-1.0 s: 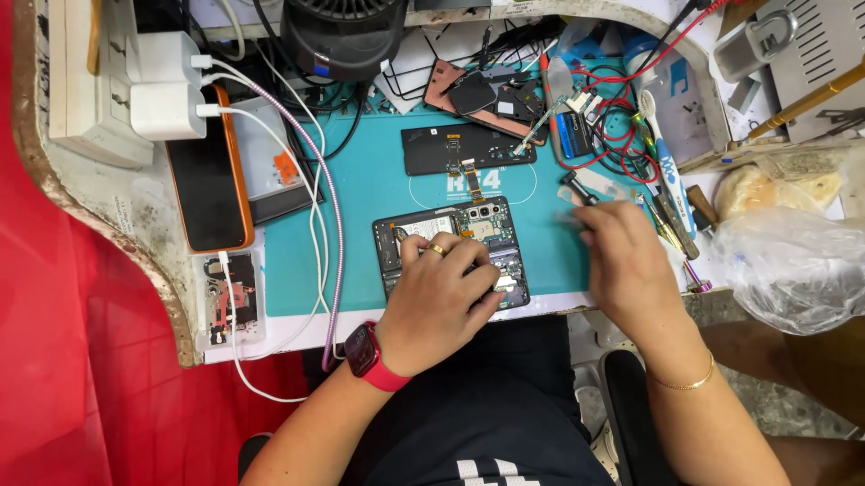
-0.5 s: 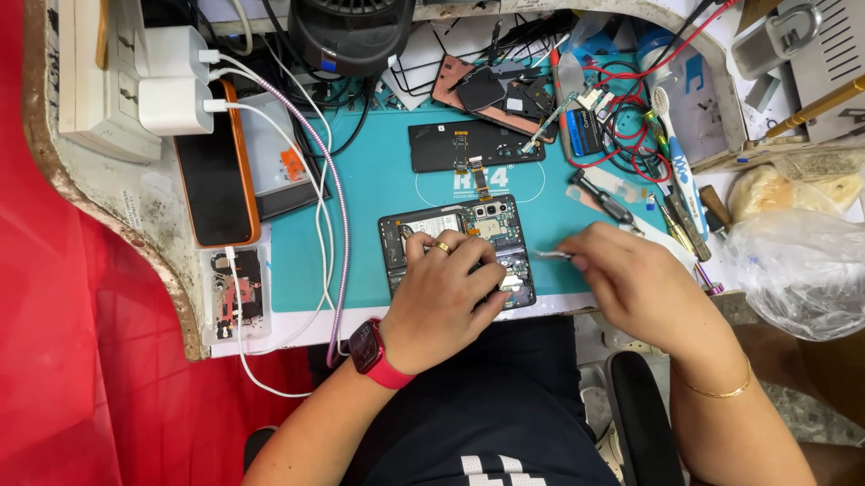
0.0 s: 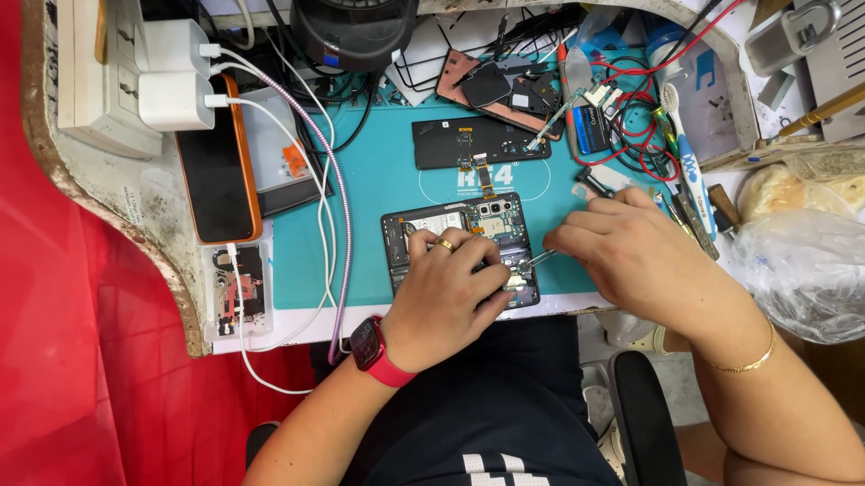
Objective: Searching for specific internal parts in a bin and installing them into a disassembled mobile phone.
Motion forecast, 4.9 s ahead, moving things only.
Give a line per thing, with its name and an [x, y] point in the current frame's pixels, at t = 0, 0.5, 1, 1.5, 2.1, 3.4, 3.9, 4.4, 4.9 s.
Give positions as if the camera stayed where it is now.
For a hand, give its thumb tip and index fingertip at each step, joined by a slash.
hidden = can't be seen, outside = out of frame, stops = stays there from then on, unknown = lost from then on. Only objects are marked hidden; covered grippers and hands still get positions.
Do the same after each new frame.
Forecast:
curved metal tweezers: [538, 259] [533, 259] [529, 256] [578, 237] [589, 227] stops
left hand: [510, 288]/[493, 287] [509, 288]/[491, 287] [500, 280]/[496, 280] [489, 273]/[501, 257] [430, 289]/[421, 271] [399, 295]/[414, 274] [405, 302]/[424, 277] [404, 298]/[414, 278] [392, 299]/[398, 279]
right hand: [576, 242]/[557, 252] [565, 245]/[553, 254] [564, 244]/[551, 248] [605, 248]/[590, 231] [524, 300]/[510, 290] [473, 296]/[451, 294] [479, 298]/[458, 302] [503, 282]/[493, 287] [529, 193]/[524, 177]

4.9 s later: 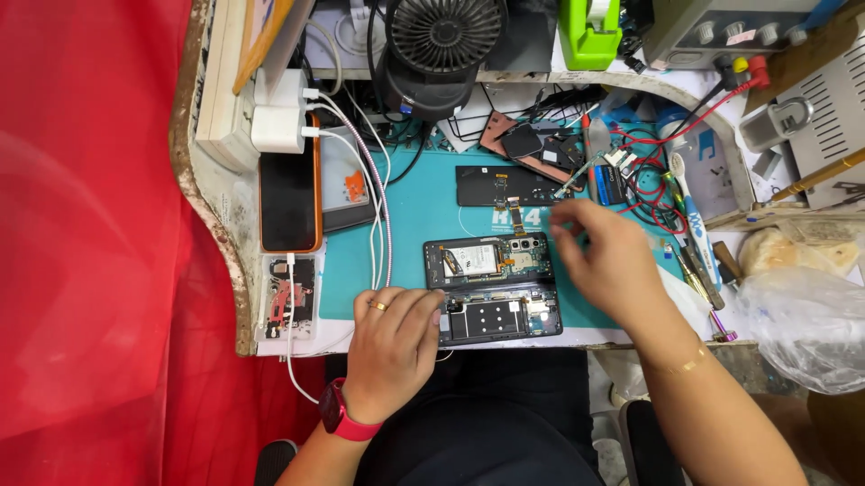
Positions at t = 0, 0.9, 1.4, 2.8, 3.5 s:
long black and gold flex cable: [515, 216] [537, 203] hidden [548, 216] [548, 216]
small flex cable with orange connector: [500, 190] [500, 190] [489, 197] [531, 304] [497, 316]
left hand: [434, 313]/[442, 296] [429, 312]/[435, 293] [423, 311]/[435, 291] [466, 327]/[472, 299] [495, 332]/[498, 303]
right hand: [558, 232]/[554, 218] [561, 211]/[550, 210] [497, 203]/[490, 176] [545, 301]/[536, 290] [509, 318]/[499, 307]

